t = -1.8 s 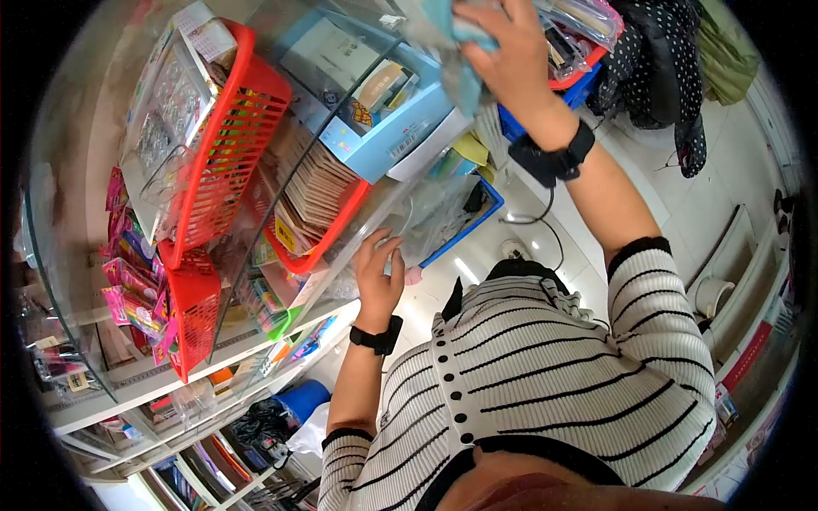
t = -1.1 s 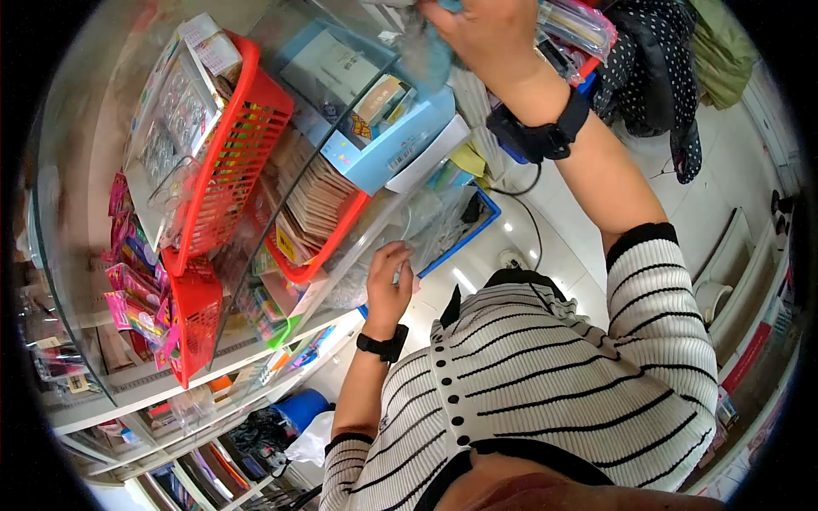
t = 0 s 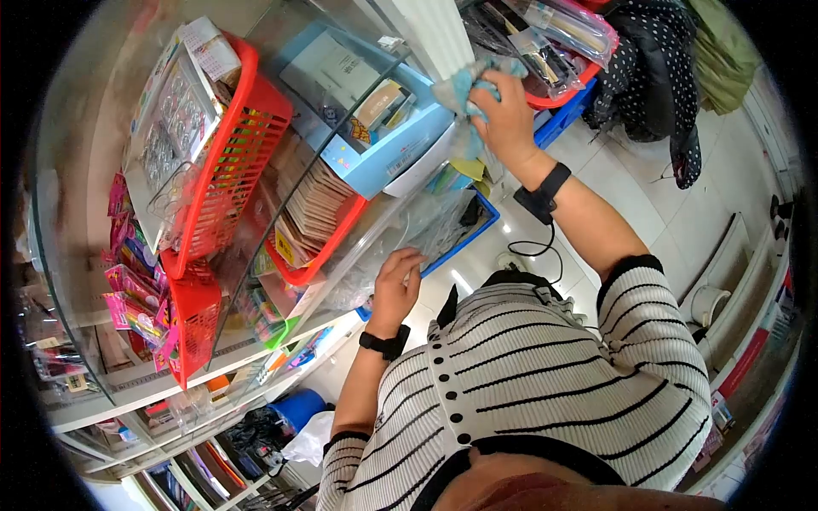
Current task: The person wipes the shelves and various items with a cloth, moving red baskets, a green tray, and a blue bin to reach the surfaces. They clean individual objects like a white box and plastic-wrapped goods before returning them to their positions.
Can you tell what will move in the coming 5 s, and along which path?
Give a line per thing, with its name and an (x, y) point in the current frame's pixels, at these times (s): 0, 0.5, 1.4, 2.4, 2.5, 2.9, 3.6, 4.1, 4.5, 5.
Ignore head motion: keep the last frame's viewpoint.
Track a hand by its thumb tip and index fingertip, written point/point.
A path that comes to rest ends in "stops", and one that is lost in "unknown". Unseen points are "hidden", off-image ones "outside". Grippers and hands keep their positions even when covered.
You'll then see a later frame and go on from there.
blue and grey cloth: (468, 97) (451, 64) (418, 43) (486, 164) (482, 179) (367, 233) (363, 235) (352, 252) stops
green tray of colorful packs: (266, 314) (266, 314) (266, 314) (266, 314) (266, 314) (266, 314) (266, 314) (266, 314) (266, 314) (264, 334)
left hand: (415, 268)/(422, 258) (419, 265)/(426, 255) (416, 275)/(422, 267) (402, 288)/(405, 278) (387, 297)/(388, 286) (347, 346)/(347, 338) (335, 359)/(335, 352) (280, 339)/(283, 333) (281, 339)/(284, 333) (287, 360)/(289, 354)
right hand: (474, 109)/(466, 91) (460, 77)/(439, 64) outside (496, 157)/(491, 140) (493, 182)/(486, 165) (375, 238)/(360, 224) (366, 245)/(359, 230) (357, 260)/(346, 246) stops

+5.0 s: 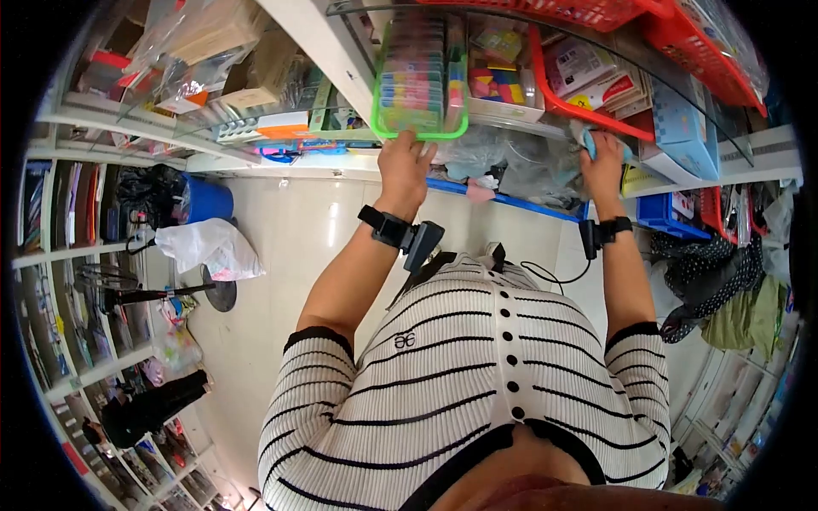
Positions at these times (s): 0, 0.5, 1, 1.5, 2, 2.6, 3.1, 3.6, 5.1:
blue and grey cloth: (584, 139) (520, 166) (455, 122) (475, 92) (444, 75) (505, 108) (504, 112) (505, 107) hidden
green tray of colorful packs: (421, 79) (414, 94) (412, 94) (410, 94) (412, 97) (415, 95) (416, 119) (408, 168) (286, 214)
left hand: (410, 130)/(413, 127) (397, 152)/(399, 148) (409, 150)/(403, 135) (400, 147)/(393, 134) (391, 145)/(393, 136) (372, 116)/(393, 113) (374, 162)/(394, 140) (356, 230)/(378, 197) (264, 270)/(284, 249)
right hand: (586, 152)/(593, 133) (537, 163)/(533, 134) (470, 144)/(448, 118) (477, 74)/(464, 54) (453, 69)/(433, 54) (532, 110)/(515, 83) (532, 111)/(517, 85) (530, 101)/(517, 77) (433, 37)/(421, 20)

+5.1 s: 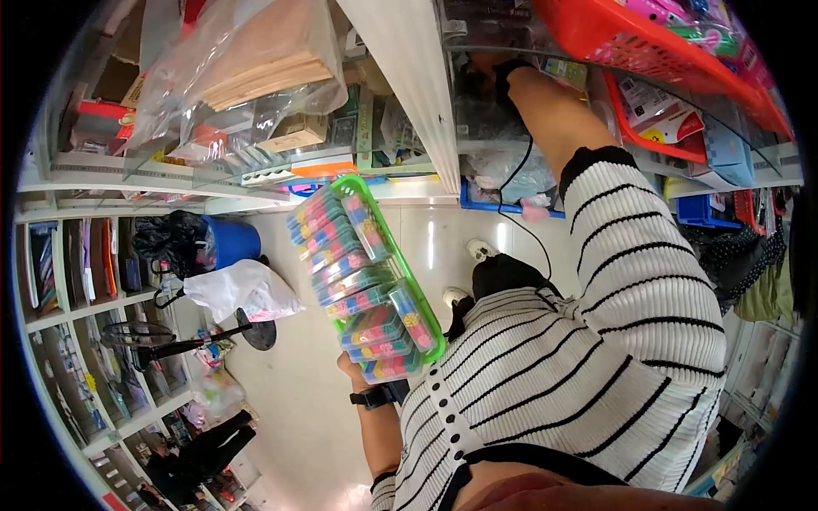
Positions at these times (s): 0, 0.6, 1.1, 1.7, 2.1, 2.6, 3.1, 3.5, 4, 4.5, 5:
blue and grey cloth: hidden (472, 76) (467, 82) (478, 82) (487, 82) (486, 172) (493, 213) (491, 191) (480, 119) (471, 104) (464, 92)
green tray of colorful packs: (366, 278) (366, 275) (360, 265) (354, 267) (357, 279) (360, 288) (364, 278) (369, 270) (381, 261) (371, 271) (367, 274)
left hand: (346, 339)/(363, 313) (346, 335)/(363, 306) (339, 327)/(358, 300) (337, 328)/(353, 300) (339, 341)/(352, 314) (341, 351)/(350, 320) (349, 345)/(353, 309) (361, 341)/(366, 303) (368, 331)/(374, 297) (359, 339)/(369, 310) (360, 342)/(368, 314)
right hand: (479, 56)/(463, 37) (481, 79)/(469, 65) (493, 91)/(486, 78) (476, 69)/(480, 61) (484, 125)/(474, 99) (498, 204)/(478, 182) (488, 197)/(489, 179) (493, 151)/(484, 159) (491, 134)/(494, 102) (474, 74)/(476, 66) (465, 63)/(467, 59)

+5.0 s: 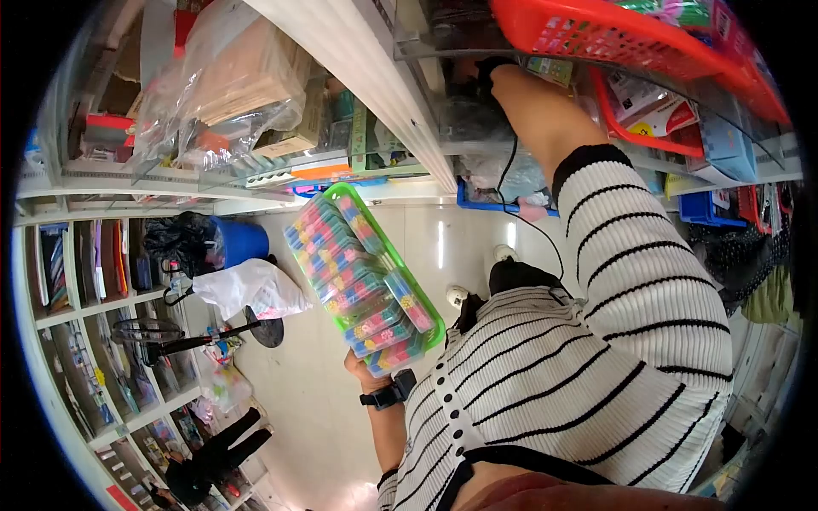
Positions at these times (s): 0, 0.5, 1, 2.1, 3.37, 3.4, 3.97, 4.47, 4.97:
blue and grey cloth: (459, 95) (455, 85) (537, 169) (645, 204) (647, 240) (647, 241) (644, 236) (649, 241) (653, 244)
green tray of colorful packs: (364, 277) (371, 290) (408, 289) (531, 152) (518, 107) (518, 107) (524, 111) (654, 153) (654, 153)
left hand: (357, 343)/(366, 316) (352, 346)/(358, 315) (366, 330)/(370, 299) (432, 190)/(451, 168) (442, 129)/(457, 130) (442, 127)/(458, 129) (459, 135)/(464, 131) (576, 143)/(575, 122) (567, 86)/(568, 54)
right hand: (463, 64)/(466, 60) (467, 113)/(461, 89) (572, 192)/(562, 150) (656, 228)/(663, 196) (653, 266)/(668, 236) stops

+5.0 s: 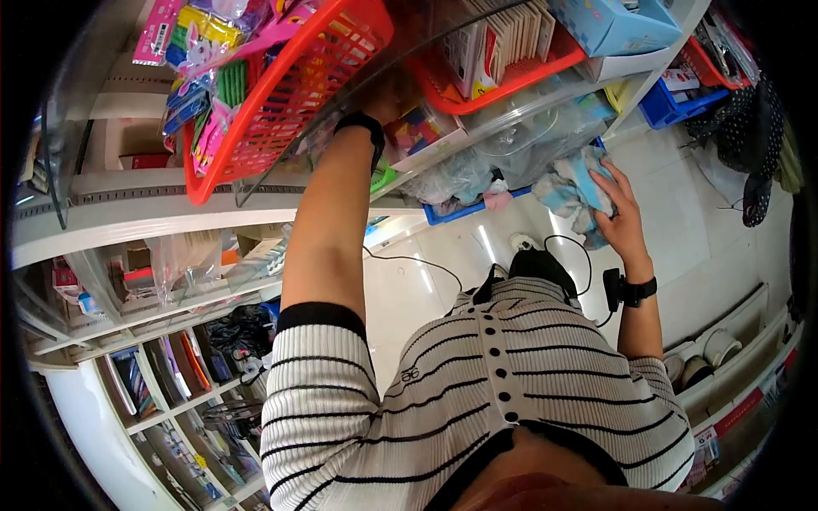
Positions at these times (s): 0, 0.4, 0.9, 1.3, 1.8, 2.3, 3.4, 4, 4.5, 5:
blue and grey cloth: (575, 189) (570, 181) (556, 177) (548, 176) (561, 184) (549, 179) (542, 176) (472, 165) (410, 167) (450, 148)
left hand: (413, 92)/(400, 62) (399, 78)/(395, 66) (345, 94)/(344, 83) (382, 87)/(380, 73) (413, 88)/(410, 76) (422, 117)/(423, 106) (430, 155)/(429, 138) (409, 136)/(409, 127) (400, 119)/(401, 115) (397, 117)/(398, 111)
right hand: (600, 213)/(591, 173) (595, 202)/(585, 163) (584, 195)/(569, 158) (577, 198)/(560, 161) (588, 206)/(575, 167) (578, 200)/(563, 162) (570, 198)/(554, 162) (511, 184)/(484, 155) (421, 178)/(412, 162) (459, 158)/(452, 140)

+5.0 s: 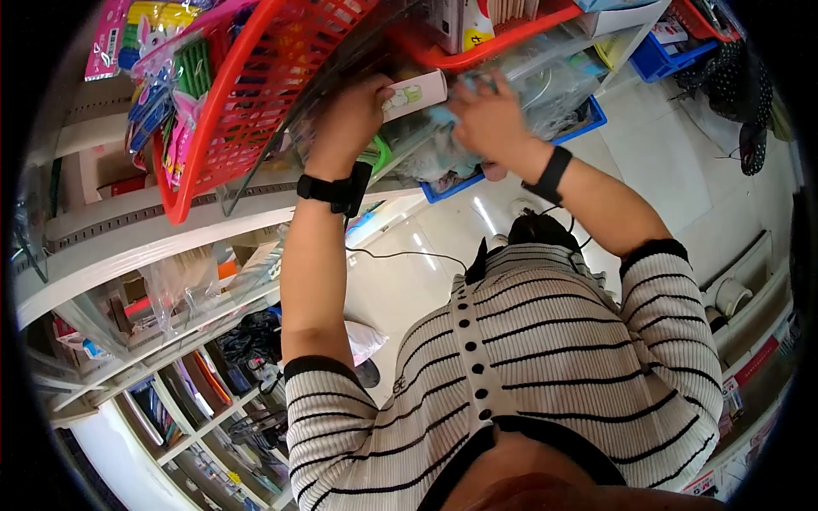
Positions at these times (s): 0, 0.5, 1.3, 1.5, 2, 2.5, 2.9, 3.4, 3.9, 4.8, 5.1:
blue and grey cloth: (450, 118) (460, 108) (430, 136) (423, 143) (406, 160) (412, 164) (422, 176) hidden hidden (425, 117) (420, 119)
white box of colorful erasers: (409, 89) (405, 89) (411, 89) (410, 90) (408, 88) (415, 92) (409, 90) (395, 95) (404, 94) (393, 79) (393, 77)
left hand: (390, 90)/(389, 83) (388, 85)/(388, 80) (389, 86)/(390, 83) (389, 84)/(389, 81) (386, 82)/(386, 80) (391, 91)/(393, 86) (392, 93)/(395, 84) (398, 105)/(401, 90) (391, 107)/(389, 89) (381, 88)/(371, 78) (380, 88)/(367, 78)
right hand: (461, 127)/(450, 109) (449, 129)/(437, 112) (366, 122)/(356, 106) (367, 121)/(358, 110) (406, 138)/(392, 122) (383, 125)/(374, 112) (403, 146)/(394, 130) (391, 143)/(377, 113) (390, 141)/(379, 110) (452, 106)/(431, 91) (447, 105)/(433, 89)

